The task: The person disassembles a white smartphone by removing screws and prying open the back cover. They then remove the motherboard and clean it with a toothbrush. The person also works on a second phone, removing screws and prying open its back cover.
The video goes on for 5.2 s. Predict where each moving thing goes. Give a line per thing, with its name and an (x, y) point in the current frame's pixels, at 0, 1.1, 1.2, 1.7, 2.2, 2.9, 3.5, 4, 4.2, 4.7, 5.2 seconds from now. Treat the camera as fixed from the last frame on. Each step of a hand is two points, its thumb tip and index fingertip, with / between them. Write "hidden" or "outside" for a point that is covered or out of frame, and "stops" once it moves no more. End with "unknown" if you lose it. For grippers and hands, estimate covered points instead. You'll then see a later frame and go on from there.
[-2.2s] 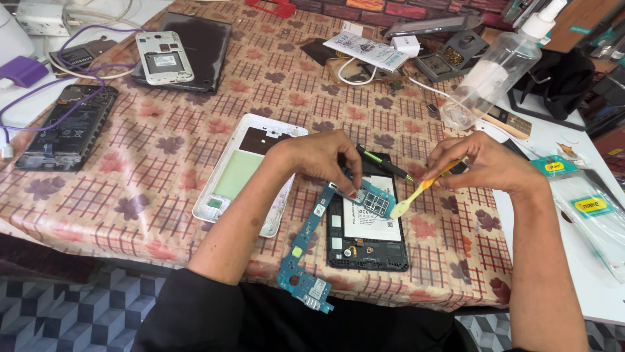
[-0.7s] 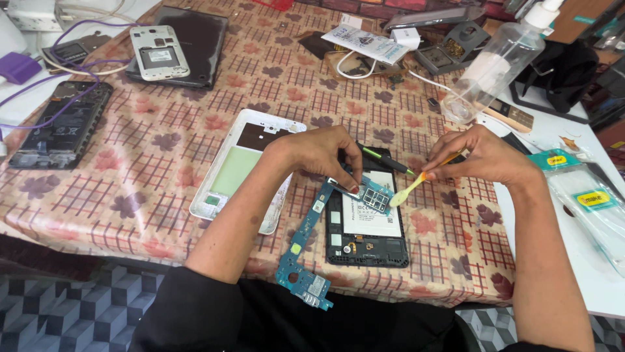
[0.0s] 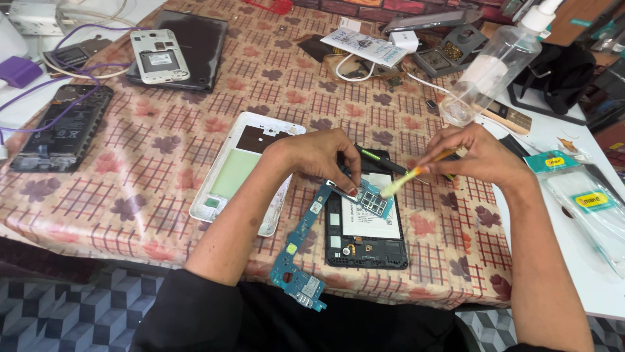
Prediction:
yellow and orange toothbrush: (420, 170) (414, 171) (421, 173) (410, 165) (404, 166) (407, 166) (406, 174) (403, 170) (411, 166) (402, 172) (405, 167)
right hand: (429, 176)/(420, 164) (426, 176)/(417, 163) (431, 175)/(421, 163) (421, 172)/(414, 156) (415, 175)/(408, 158) (416, 174)/(410, 158) (418, 182)/(410, 166) (419, 179)/(413, 161) stops

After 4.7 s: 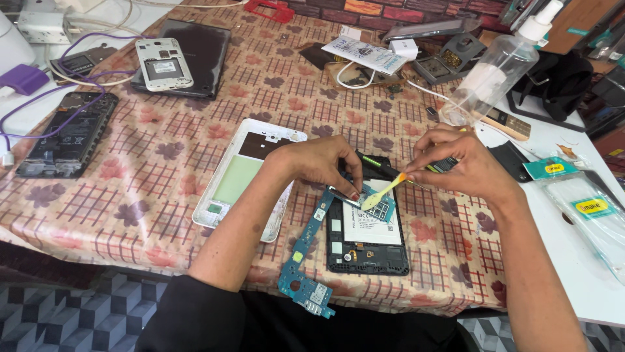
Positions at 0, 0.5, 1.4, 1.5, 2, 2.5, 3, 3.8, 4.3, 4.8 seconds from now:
yellow and orange toothbrush: (402, 177) (405, 173) (409, 177) (419, 172) (408, 181) (414, 175) (405, 184) (406, 178) (409, 174) (412, 178)
right hand: (415, 184)/(410, 169) (416, 181)/(411, 165) (424, 184)/(416, 168) (429, 181)/(420, 166) (422, 186)/(417, 171) stops

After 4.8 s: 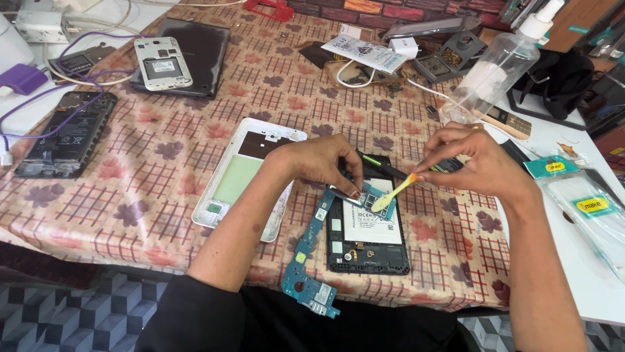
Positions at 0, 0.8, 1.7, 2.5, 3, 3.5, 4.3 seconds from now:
yellow and orange toothbrush: (413, 177) (411, 178) (420, 177) (420, 174) (427, 174) (427, 174) (407, 178)
right hand: (424, 185)/(416, 169) (423, 186)/(416, 170) (432, 184)/(423, 170) (432, 181)/(426, 167) (439, 180)/(432, 167) (440, 180)/(431, 166) (418, 184)/(411, 168)

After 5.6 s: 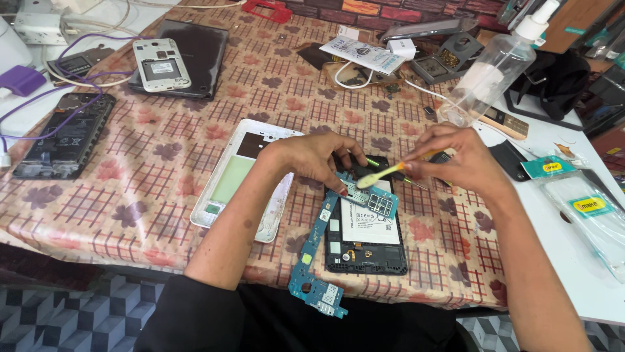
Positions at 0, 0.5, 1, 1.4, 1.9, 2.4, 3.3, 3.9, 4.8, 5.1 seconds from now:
yellow and orange toothbrush: (400, 167) (378, 160) (390, 165) (382, 170) (393, 176) (394, 176) (372, 176) (345, 216) (339, 233) (365, 236)
left hand: (340, 196)/(362, 164) (343, 194)/(359, 169) (347, 171)/(360, 164) (347, 175)/(360, 163) (348, 186)/(355, 173) (348, 190)/(352, 175) (346, 188)/(351, 174) (344, 190)/(351, 173) (344, 187)/(350, 171) (347, 184)/(353, 164)
right hand: (407, 173)/(403, 157) (385, 165)/(386, 157) (401, 171)/(397, 156) (393, 176)/(390, 162) (403, 181)/(396, 168) (405, 178)/(398, 165) (376, 181)/(373, 172) (354, 223)/(349, 214) (346, 239)/(340, 227) (364, 242)/(359, 231)

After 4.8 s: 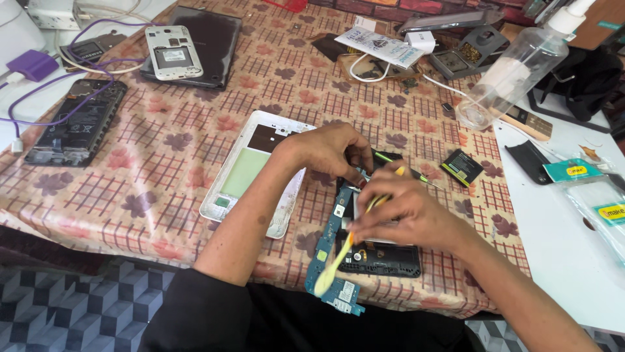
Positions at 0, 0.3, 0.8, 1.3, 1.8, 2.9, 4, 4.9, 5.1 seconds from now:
yellow and orange toothbrush: (352, 236) (379, 239) (379, 232) (384, 204) (391, 202) (391, 204) (450, 175) (404, 167) (396, 173)
blue L-shaped motherboard: (336, 217) (338, 213) (340, 215) (333, 215) (340, 210) (338, 211) (343, 207) (351, 186) (349, 191)
left hand: (357, 187)/(364, 170) (361, 184)/(367, 163) (367, 173)/(380, 147) (396, 181)/(400, 162) (399, 312)/(413, 299) (416, 296)/(426, 280) (363, 188)/(370, 159) (357, 150)/(351, 128) (353, 154)/(350, 131)
right hand: (359, 242)/(353, 229) (378, 245)/(373, 234) (381, 229)/(377, 216) (377, 189)/(372, 168) (376, 188)/(371, 177) (377, 190)/(371, 177) (455, 155)/(440, 154) (425, 172)/(416, 159) (419, 181)/(408, 172)

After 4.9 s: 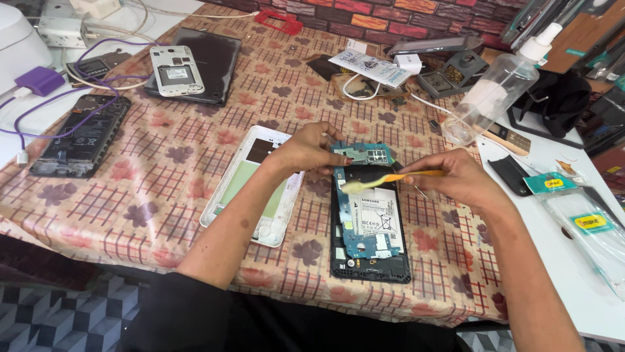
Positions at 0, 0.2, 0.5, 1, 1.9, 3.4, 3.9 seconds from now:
yellow and orange toothbrush: (393, 178) (385, 184) (385, 200) (410, 219) (387, 216) (384, 170) (383, 181)
left hand: (348, 162)/(342, 142) (344, 166)/(341, 144) (342, 170)/(343, 150) (341, 170)/(343, 151) (340, 173)/(345, 151) (343, 165)/(347, 150) (342, 163)/(346, 153)
right hand: (412, 182)/(404, 171) (407, 190)/(397, 182) (408, 204)/(398, 195) (420, 214)/(407, 206) (404, 217)/(392, 205) (405, 180)/(397, 165) (402, 192)/(395, 185)

